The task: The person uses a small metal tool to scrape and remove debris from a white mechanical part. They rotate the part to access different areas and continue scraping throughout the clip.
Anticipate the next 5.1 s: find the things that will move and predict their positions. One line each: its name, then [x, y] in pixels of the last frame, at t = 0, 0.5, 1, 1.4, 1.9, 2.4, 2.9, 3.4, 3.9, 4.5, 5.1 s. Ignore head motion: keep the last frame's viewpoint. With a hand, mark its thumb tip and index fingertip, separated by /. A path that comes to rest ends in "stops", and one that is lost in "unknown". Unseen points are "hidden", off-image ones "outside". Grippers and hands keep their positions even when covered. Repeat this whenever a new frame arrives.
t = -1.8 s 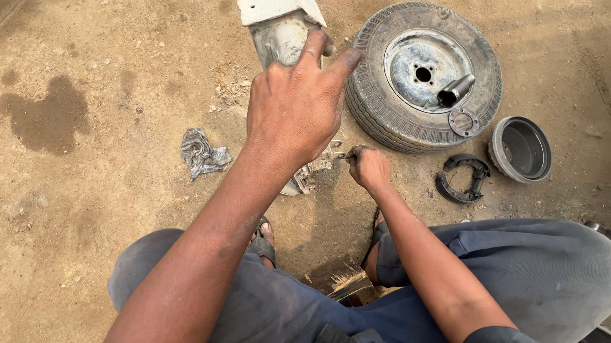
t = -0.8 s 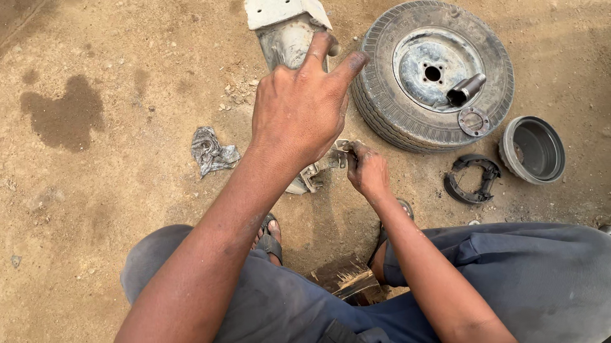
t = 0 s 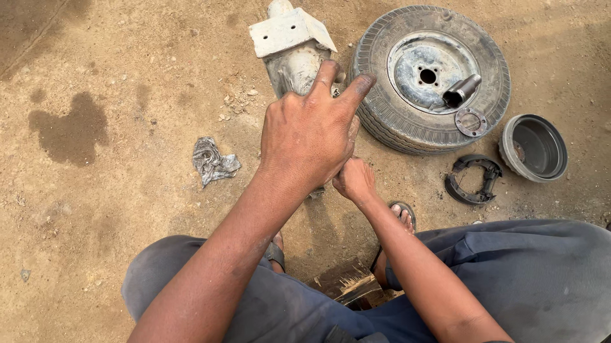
white metal suspension arm: [301, 74] [315, 87] [327, 84] [370, 118] [360, 115] [355, 122] [384, 126] [410, 132] [401, 128] [407, 138] [407, 126]
small metal scraper blade: hidden hidden hidden [324, 178] [332, 190] [325, 188] [337, 192] [326, 192] [321, 188] [317, 197] [327, 184]
left hand: [352, 119]/[367, 76] [362, 147]/[380, 104] [348, 151]/[407, 100] [325, 166]/[388, 76] [316, 160]/[348, 45] [322, 169]/[333, 60] [370, 169]/[386, 75] [402, 192]/[394, 83] [388, 187]/[382, 83] [392, 188]/[395, 83] [391, 185]/[394, 79]
right hand: [344, 167]/[350, 166] [333, 166]/[345, 152] [330, 179]/[329, 169] [328, 196]/[326, 197] [338, 199]/[333, 189] [331, 204]/[332, 202] [336, 199]/[338, 197] [327, 200]/[332, 197] [326, 203]/[324, 191] [320, 208]/[323, 205] [325, 199]/[328, 191]

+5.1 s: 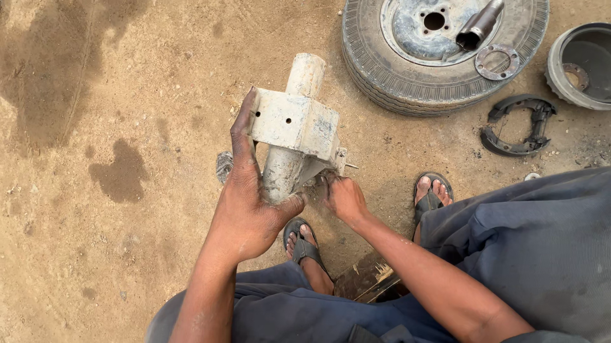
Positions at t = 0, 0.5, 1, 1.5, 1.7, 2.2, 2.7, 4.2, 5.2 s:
white metal suspension arm: [294, 141] [286, 140] [264, 140] [241, 148] [234, 135] [233, 147] [228, 150] [215, 138] [216, 133]
small metal scraper blade: [327, 180] [321, 186] [367, 133] [343, 172] [333, 151] [348, 157] [348, 172] [339, 163] [342, 170]
left hand: [302, 206]/[250, 100] [295, 204]/[234, 98] [253, 178]/[179, 84] [234, 178]/[153, 90] [235, 179]/[151, 94] [238, 173]/[148, 90] [233, 154]/[131, 75] [222, 137]/[120, 78] [219, 134]/[119, 75]
right hand: [328, 196]/[331, 187] [329, 197]/[335, 206] [375, 156]/[371, 148] [348, 182]/[345, 173] [347, 183]/[347, 182] [349, 175]/[347, 161] [347, 177]/[347, 170] [337, 163]/[338, 160] [335, 165]/[335, 153]

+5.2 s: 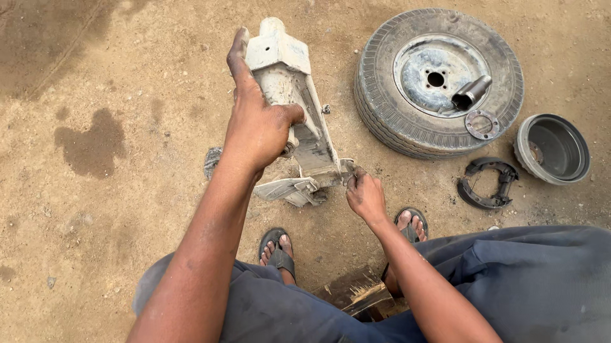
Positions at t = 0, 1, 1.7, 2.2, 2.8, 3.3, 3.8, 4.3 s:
white metal suspension arm: [294, 100] [290, 79] [289, 94] [292, 105] [291, 96] [291, 100] [292, 115] [288, 108]
small metal scraper blade: [351, 173] [336, 147] [333, 156] [337, 171] [338, 161] [338, 163] [345, 181] [341, 177]
left hand: [291, 103]/[233, 16] [289, 103]/[230, 20] [290, 105]/[227, 19] [289, 105]/[228, 20] [290, 107]/[230, 22] [288, 113]/[228, 32] [286, 114]/[223, 36] [283, 114]/[221, 39]
right hand: [348, 167]/[347, 158] [339, 173]/[342, 163] [338, 171]/[342, 156] [337, 170]/[342, 153] [338, 166]/[344, 151] [340, 175]/[345, 156] [342, 180]/[352, 160] [342, 185]/[353, 168]

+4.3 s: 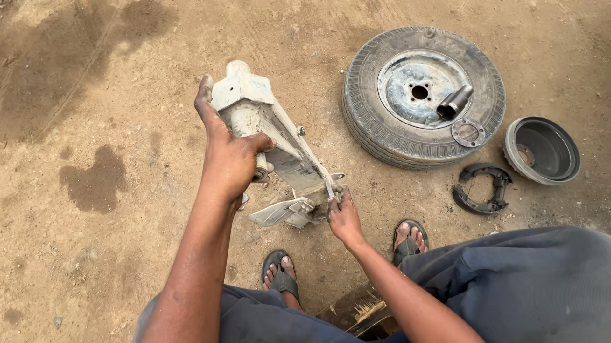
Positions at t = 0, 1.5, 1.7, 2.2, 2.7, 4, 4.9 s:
white metal suspension arm: [269, 131] [260, 128] [257, 122] [254, 107] [258, 116] [256, 124] [256, 124]
small metal scraper blade: [331, 192] [328, 196] [324, 190] [321, 173] [322, 176] [332, 146] [331, 170]
left hand: [265, 138]/[201, 72] [262, 135]/[193, 69] [263, 135]/[194, 69] [260, 133]/[189, 68] [262, 132]/[192, 62] [257, 134]/[188, 67] [259, 137]/[190, 68]
right hand: [332, 200]/[343, 182] [327, 189]/[330, 186] [326, 189]/[329, 183] [329, 187]/[332, 178] [330, 185]/[327, 179] [335, 156]/[336, 149] [339, 179]/[337, 168]

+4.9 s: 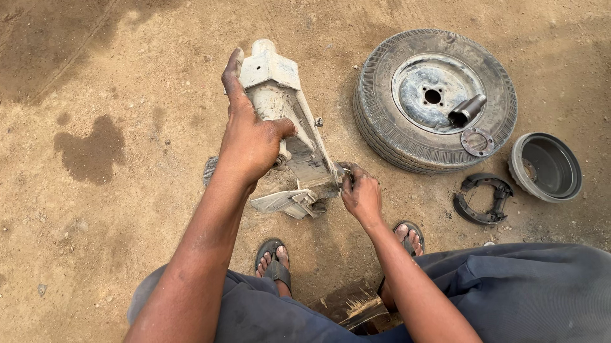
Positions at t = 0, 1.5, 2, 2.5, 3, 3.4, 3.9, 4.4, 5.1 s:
small metal scraper blade: [343, 171] [345, 177] [349, 119] [355, 103] [347, 103] [366, 95] [343, 111] [346, 110] [354, 123]
left hand: [289, 128]/[233, 52] [293, 131]/[238, 53] [298, 133]/[241, 52] [307, 136]/[249, 46] [304, 139]/[251, 45] [302, 145]/[247, 49] [302, 143]/[244, 53] [302, 144]/[247, 53] [303, 149]/[257, 55]
right hand: [351, 181]/[348, 170] [350, 180]/[347, 168] [353, 124]/[351, 116] [359, 121]/[354, 111] [354, 112]/[348, 104] [354, 112]/[353, 99] [349, 114]/[349, 109] [346, 117]/[349, 111] [354, 127]/[341, 119]

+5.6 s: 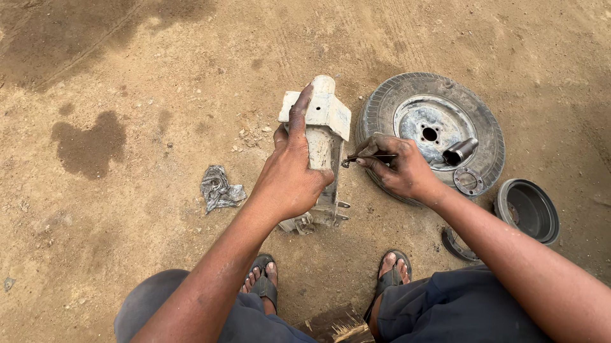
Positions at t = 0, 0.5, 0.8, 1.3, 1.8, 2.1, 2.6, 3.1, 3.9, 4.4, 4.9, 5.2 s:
small metal scraper blade: [368, 157] [359, 172] [377, 149] [378, 146] [379, 150] [382, 152] [378, 158] [381, 163] [369, 173] [376, 171] [363, 182] [379, 170]
left hand: [327, 176]/[302, 84] [331, 177]/[306, 83] [330, 181]/[312, 84] [333, 181]/[315, 86] [333, 185]/[320, 86] [332, 187]/[319, 89] [332, 183]/[317, 88] [334, 184]/[317, 87] [332, 183]/[320, 88] stops
right hand: [363, 162]/[364, 157] [360, 174]/[354, 164] [364, 156]/[371, 156] [370, 147]/[373, 136] [371, 158]/[363, 147] [373, 156]/[371, 150] [368, 163]/[369, 158] [366, 173]/[369, 168] [363, 183]/[361, 175] [362, 176]/[361, 170] [361, 187]/[357, 180] [364, 177]/[365, 171]

